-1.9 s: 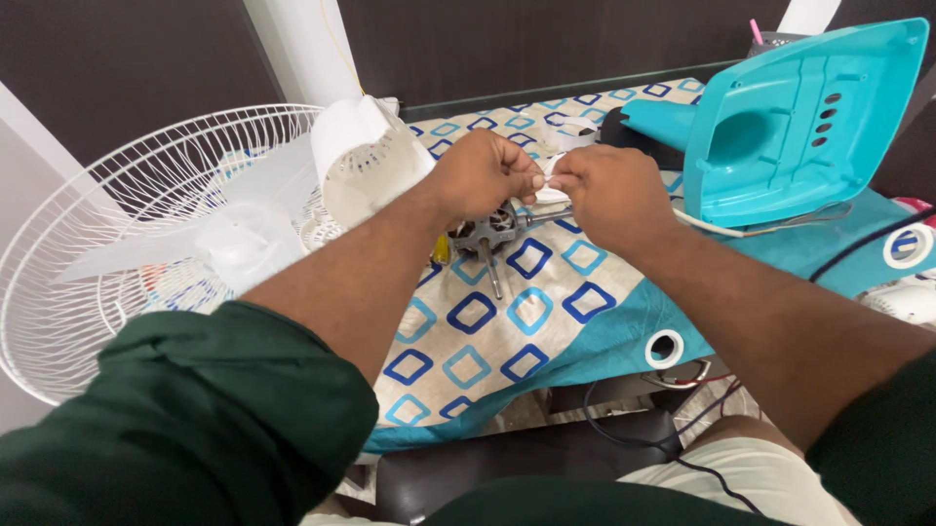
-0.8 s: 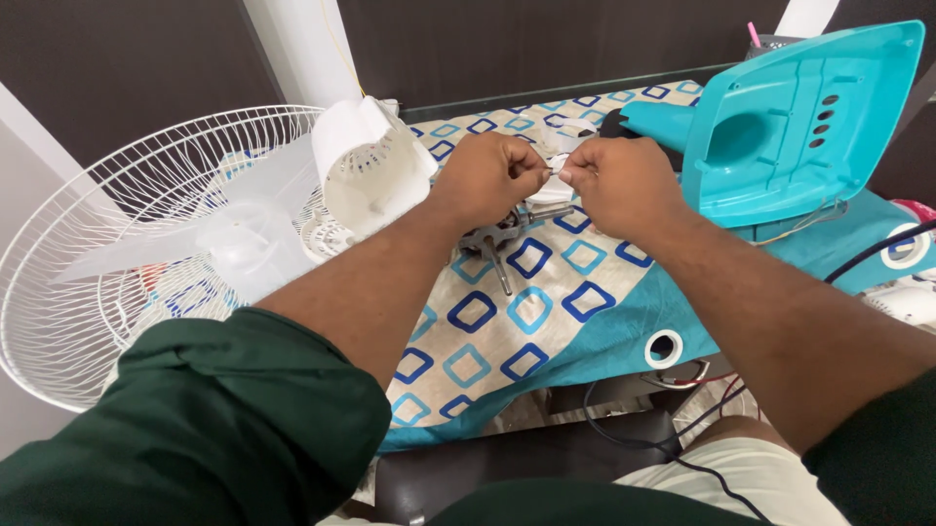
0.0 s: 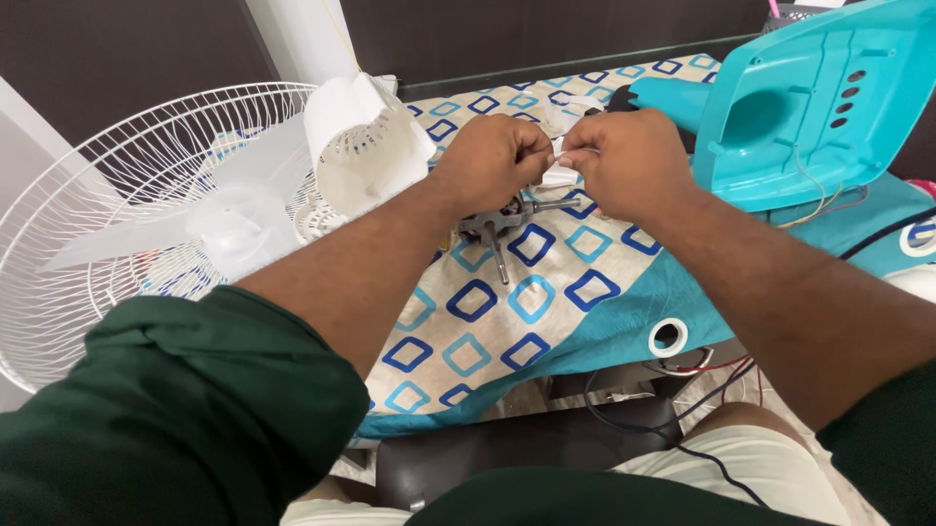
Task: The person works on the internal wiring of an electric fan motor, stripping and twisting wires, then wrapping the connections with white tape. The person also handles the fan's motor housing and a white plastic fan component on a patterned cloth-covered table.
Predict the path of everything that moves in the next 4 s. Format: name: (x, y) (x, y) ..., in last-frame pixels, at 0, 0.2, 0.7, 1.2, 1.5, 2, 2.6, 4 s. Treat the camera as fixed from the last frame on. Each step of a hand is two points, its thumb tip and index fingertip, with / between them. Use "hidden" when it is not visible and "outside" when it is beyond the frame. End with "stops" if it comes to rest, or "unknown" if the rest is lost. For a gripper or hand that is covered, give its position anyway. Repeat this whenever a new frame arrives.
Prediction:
white-sleeved wire bundle: (559, 158) (558, 158) (561, 160) (559, 165) (561, 170) (722, 229) (713, 209) (564, 154)
right hand: (559, 157)/(566, 148) (557, 159)/(564, 154) (575, 158)/(573, 177) (560, 164)/(573, 182) (558, 170)/(564, 200) (567, 165)/(581, 165) (565, 161)/(569, 170) (576, 158)/(584, 162)

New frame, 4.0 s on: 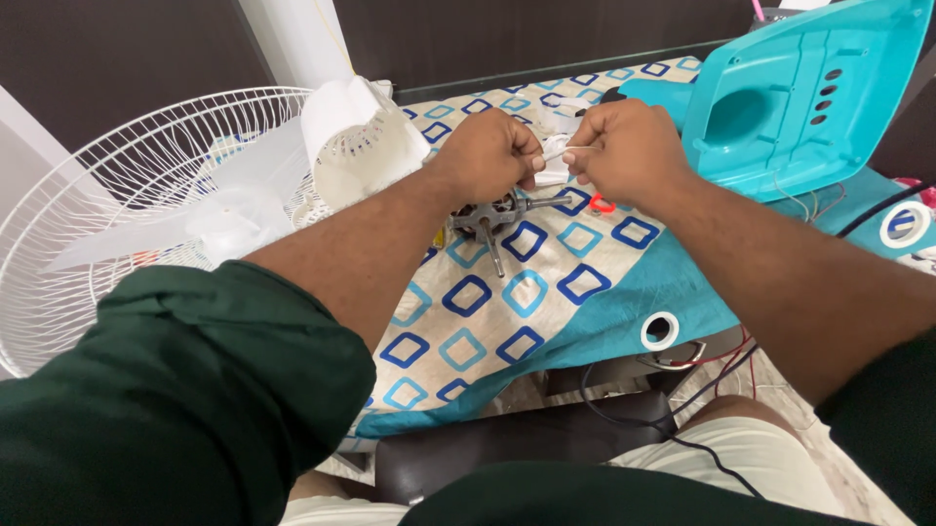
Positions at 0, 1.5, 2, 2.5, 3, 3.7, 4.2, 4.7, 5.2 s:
white-sleeved wire bundle: (556, 153) (561, 163) (558, 168) (556, 165) (556, 175) (561, 180) (657, 207) (639, 212) (639, 238)
left hand: (541, 163)/(538, 173) (540, 168)/(538, 184) (538, 172)/(536, 189) (542, 174)/(536, 186) (538, 176)/(532, 185) (555, 170)/(539, 189) (569, 189)/(568, 143) (608, 224)/(636, 175) (575, 219)/(542, 201)
right hand: (567, 157)/(575, 161) (569, 166)/(567, 164) (560, 166)/(562, 167) (559, 163)/(559, 161) (554, 167)/(557, 178) (575, 168)/(584, 196) (646, 215)/(651, 211) (631, 221)/(627, 203) (654, 258)/(649, 262)

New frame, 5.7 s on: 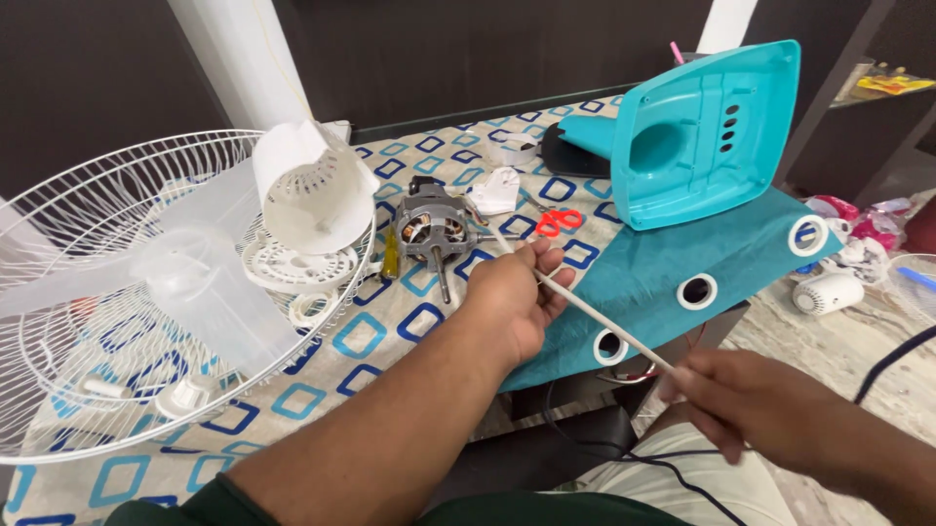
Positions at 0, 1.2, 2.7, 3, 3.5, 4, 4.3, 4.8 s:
white-sleeved wire bundle: (603, 321) (610, 324) (602, 322) (601, 320) (601, 317) (613, 314) (653, 262) (623, 181)
left hand: (527, 251)/(548, 247) (518, 231)/(512, 207) (501, 218)/(500, 197) (498, 211)/(494, 190) (502, 215)/(517, 207) (496, 213)/(507, 206) (547, 221)/(569, 230) (593, 335)/(605, 345)
right hand: (676, 372)/(673, 397) (734, 431)/(779, 481) (728, 469)/(739, 484) (745, 475)/(746, 501) (732, 442)/(771, 502) (699, 356)/(660, 391) (690, 295)/(680, 315) (665, 176)/(638, 186)

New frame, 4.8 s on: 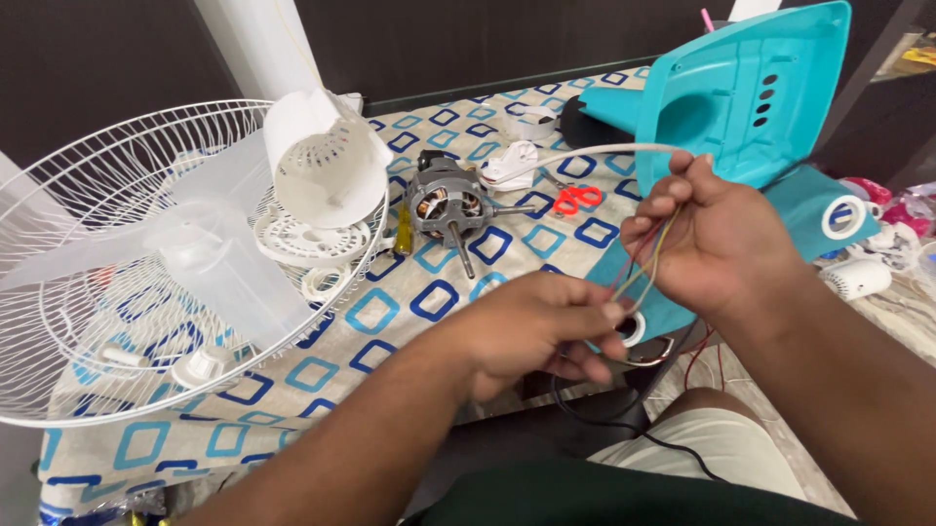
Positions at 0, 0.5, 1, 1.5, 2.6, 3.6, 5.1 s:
white-sleeved wire bundle: (658, 148) (599, 174) (598, 196) (547, 281) (499, 266) (488, 265) (581, 231)
left hand: (618, 309)/(630, 319) (466, 286)/(495, 266) (432, 276)/(488, 277) (545, 285)/(574, 268) (441, 206)/(464, 211) (484, 280)/(493, 308) (576, 246)/(564, 212)
right hand: (702, 143)/(673, 153) (641, 155)/(612, 167) (622, 196)/(590, 203) (545, 298)/(544, 346) (607, 220)/(607, 221) (532, 169)/(509, 182) (547, 296)/(552, 302)

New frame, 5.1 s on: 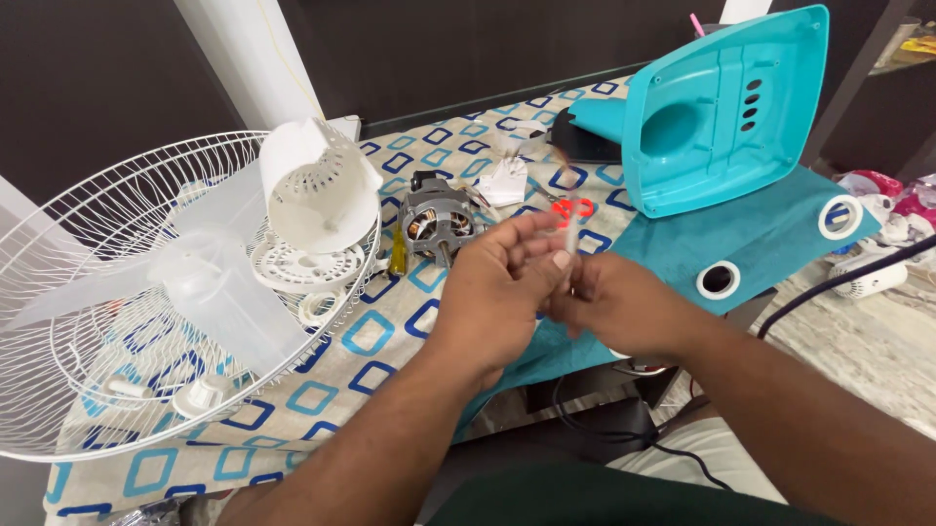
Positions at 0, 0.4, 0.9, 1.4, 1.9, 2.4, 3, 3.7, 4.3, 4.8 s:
white-sleeved wire bundle: (570, 241) (673, 171) (655, 199) (648, 225) stops
white plastic neck bracket: (502, 183) (502, 183) (502, 183) (502, 183) (506, 175) (515, 167) (528, 180) stops
left hand: (563, 256)/(551, 223) (456, 264)/(425, 247) (457, 241)/(471, 265) (457, 260)/(469, 263) (450, 257)/(465, 264) (447, 255)/(464, 263) (440, 251)/(462, 263) (442, 268)/(462, 268) (413, 239)/(406, 242) (307, 201)/(290, 221)
right hand: (541, 306)/(547, 311) (639, 179)/(633, 178) (575, 217)/(571, 217) (518, 235)/(530, 226) (504, 197)/(524, 143) (516, 189)/(517, 162) (523, 192)/(531, 184) (522, 230)/(522, 232) (525, 211)/(530, 222) (516, 218)/(515, 226)

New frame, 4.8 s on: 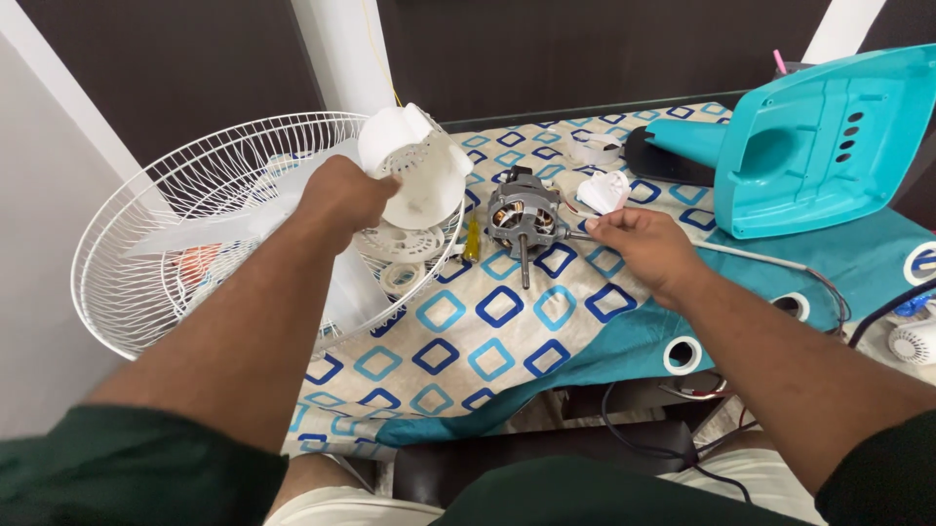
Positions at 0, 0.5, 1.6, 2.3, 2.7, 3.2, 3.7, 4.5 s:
white vented motor cover: (412, 165) (345, 97) (18, 189) outside outside (111, 213) (254, 240) (239, 242)
small white plastic knob: (212, 330) (212, 330) (212, 330) (212, 330) (206, 322) (247, 270) (349, 248) (447, 259)
left hand: (393, 183)/(372, 201) (331, 157)/(345, 163) (60, 254)/(77, 247) outside (0, 337)/outside (66, 286)/outside (156, 319)/(142, 248) (444, 251)/(442, 274)
right hand: (590, 227)/(586, 235) (597, 227)/(595, 229) (361, 345)/(358, 289) (219, 346)/(176, 332) (228, 331)/(218, 325) (255, 280)/(245, 271) (357, 261)/(358, 248) (448, 264)/(465, 244)

